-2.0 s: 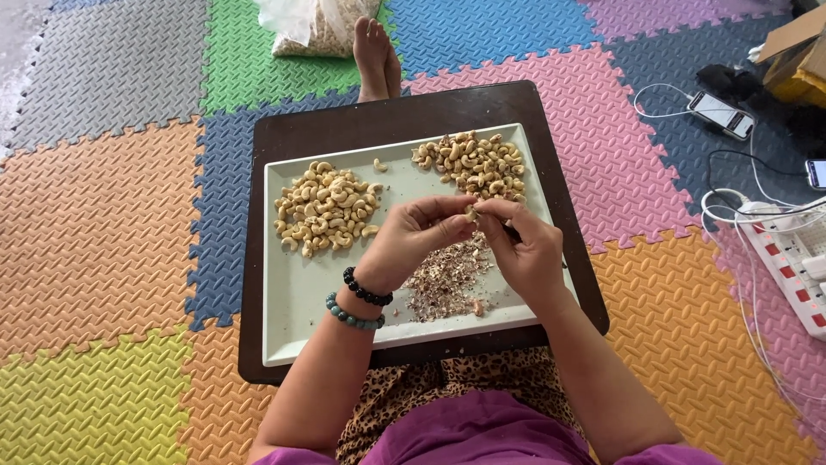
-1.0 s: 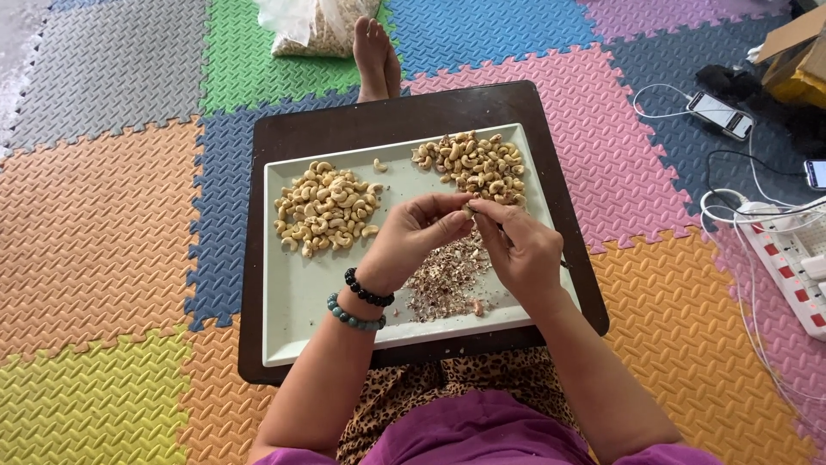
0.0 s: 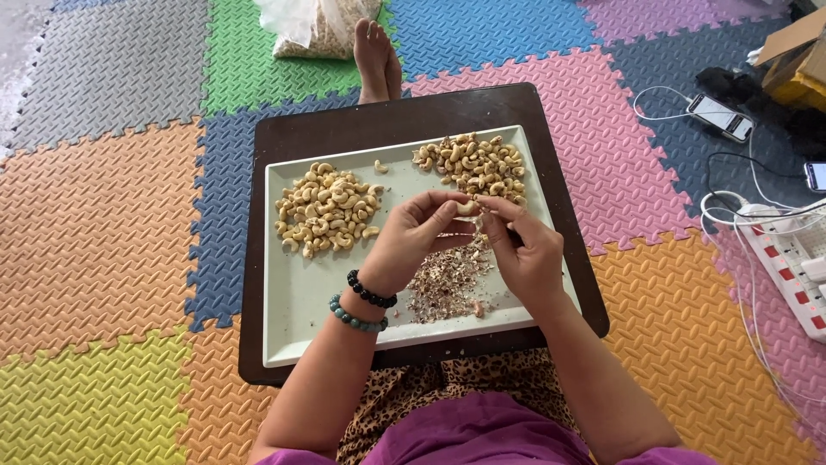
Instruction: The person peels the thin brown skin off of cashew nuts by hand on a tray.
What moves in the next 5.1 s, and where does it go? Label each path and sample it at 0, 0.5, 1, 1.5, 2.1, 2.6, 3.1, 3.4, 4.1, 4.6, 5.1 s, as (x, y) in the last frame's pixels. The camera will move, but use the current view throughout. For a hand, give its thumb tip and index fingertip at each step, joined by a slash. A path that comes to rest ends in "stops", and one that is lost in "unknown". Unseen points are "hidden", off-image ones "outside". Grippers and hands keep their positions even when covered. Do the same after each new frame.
small dark peeling knife: (512, 235) (509, 236) (507, 237) (506, 235) (520, 233) (500, 240) (500, 239) (499, 241) (537, 234) (537, 233) (522, 236)
left hand: (451, 203)/(463, 198) (453, 205)/(460, 203) (450, 201)/(457, 211) (454, 203)/(457, 213) (443, 195)/(445, 212) (444, 200)/(444, 216) (448, 203)/(450, 218) (449, 203)/(451, 217) (485, 223)/(488, 221) (485, 243)/(488, 235) (461, 205)/(464, 194)
right hand: (486, 216)/(480, 204) (484, 216)/(479, 203) (480, 216)/(475, 206) (480, 214)/(474, 206) (497, 207)/(489, 199) (471, 223)/(468, 211) (475, 221)/(469, 212) (473, 222)/(465, 212) (514, 206)/(511, 195) (513, 208)/(511, 196) (492, 212)/(489, 195)

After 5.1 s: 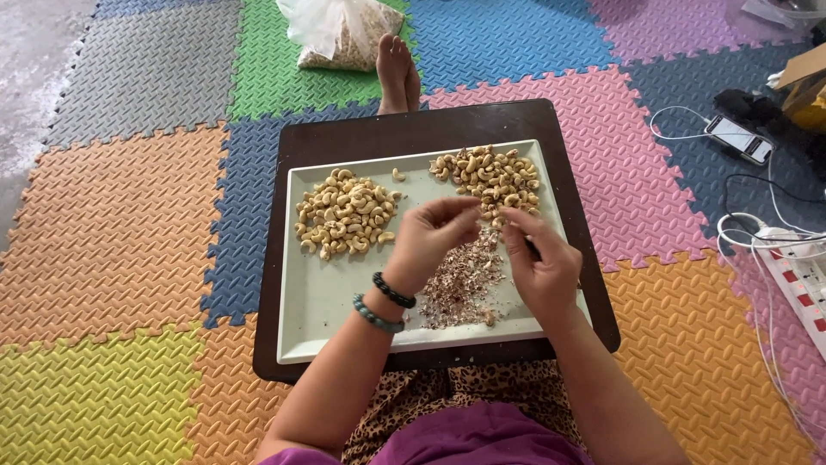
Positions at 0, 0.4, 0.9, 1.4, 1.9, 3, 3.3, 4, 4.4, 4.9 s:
small dark peeling knife: (532, 248) (519, 249) (524, 249) (518, 249) (520, 245) (526, 248) (520, 250) (519, 247) (521, 245) (516, 251)
left hand: (472, 215)/(475, 205) (474, 214)/(476, 204) (480, 232)/(477, 202) (484, 234)/(479, 205) (482, 233)/(481, 210) (471, 223)/(476, 201) (470, 225)/(473, 206) (469, 224)/(478, 205) (466, 217)/(476, 209) (465, 217)/(473, 213)
right hand: (503, 223)/(500, 207) (491, 231)/(488, 215) (496, 228)/(492, 213) (491, 232)/(492, 215) (493, 224)/(490, 216) (503, 226)/(498, 213) (493, 227)/(489, 216) (496, 230)/(490, 218) (491, 227)/(487, 217) (487, 230)/(485, 220)

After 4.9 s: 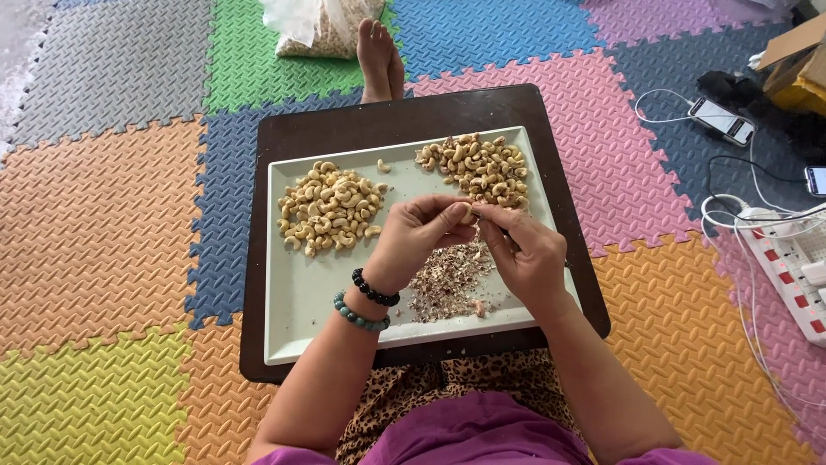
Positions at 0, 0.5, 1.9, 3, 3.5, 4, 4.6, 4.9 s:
small dark peeling knife: (511, 240) (509, 242) (543, 230) (516, 234) (514, 234) (512, 233) stops
left hand: (459, 207)/(466, 202) (459, 206)/(465, 205) (370, 166)/(364, 152) (475, 209)/(476, 194) (477, 214)/(472, 201) (475, 212)/(470, 201) (464, 200)/(466, 191) (463, 202)/(465, 194)
right hand: (482, 220)/(479, 209) (482, 222)/(478, 213) (527, 205)/(521, 190) (487, 214)/(487, 199) (486, 214)/(485, 199) (486, 213)/(482, 199) (483, 215)/(481, 201) (479, 214)/(476, 205)

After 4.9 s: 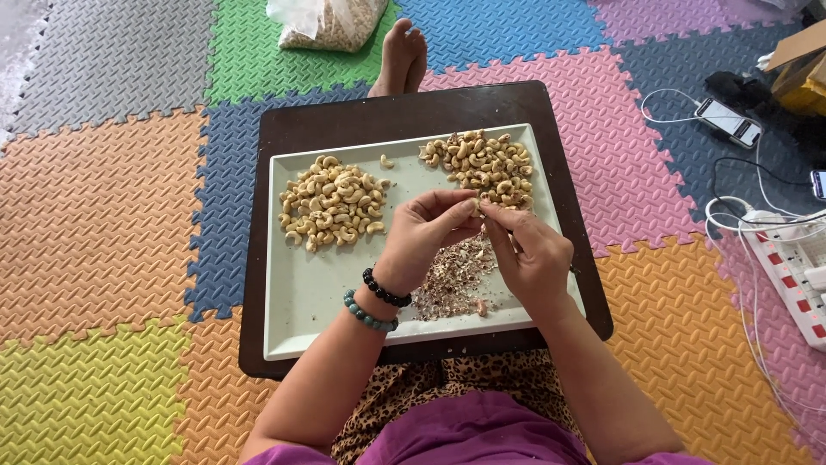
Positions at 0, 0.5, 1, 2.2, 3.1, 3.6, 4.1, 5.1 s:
left hand: (469, 204)/(471, 196) (467, 204)/(469, 195) (467, 207)/(471, 197) (461, 202)/(463, 197) (460, 201)/(461, 206) stops

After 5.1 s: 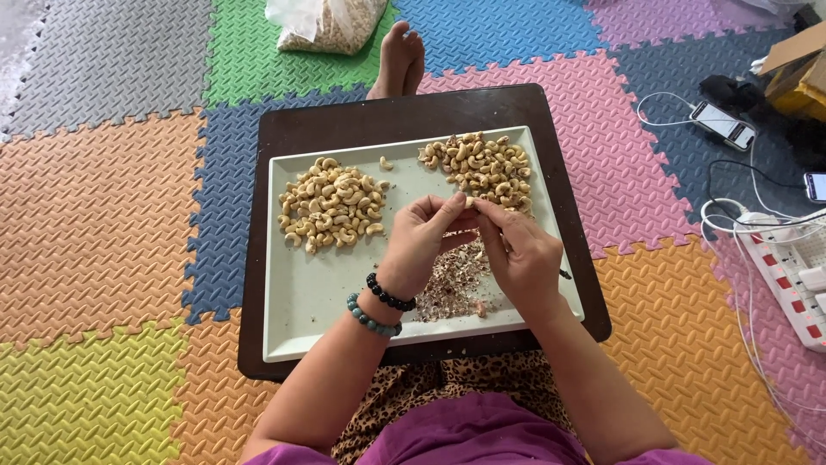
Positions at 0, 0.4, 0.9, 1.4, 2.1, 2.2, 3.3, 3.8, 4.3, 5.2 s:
small dark peeling knife: (505, 239) (506, 240) (510, 237) (508, 240) (530, 232) (530, 231) (510, 237) stops
left hand: (459, 192)/(456, 213) (460, 196)/(457, 214) (461, 197)/(459, 214) (461, 197)/(458, 214) (315, 163)/(300, 153) (383, 175)/(376, 168) (469, 216)/(469, 195) (472, 219)/(468, 197) (473, 222)/(468, 201) (468, 217)/(466, 197)
right hand: (480, 217)/(474, 203) (484, 217)/(478, 205) (487, 212)/(480, 202) (483, 218)/(478, 207) (513, 206)/(506, 197) (514, 206)/(507, 197) (483, 217)/(478, 206) stops

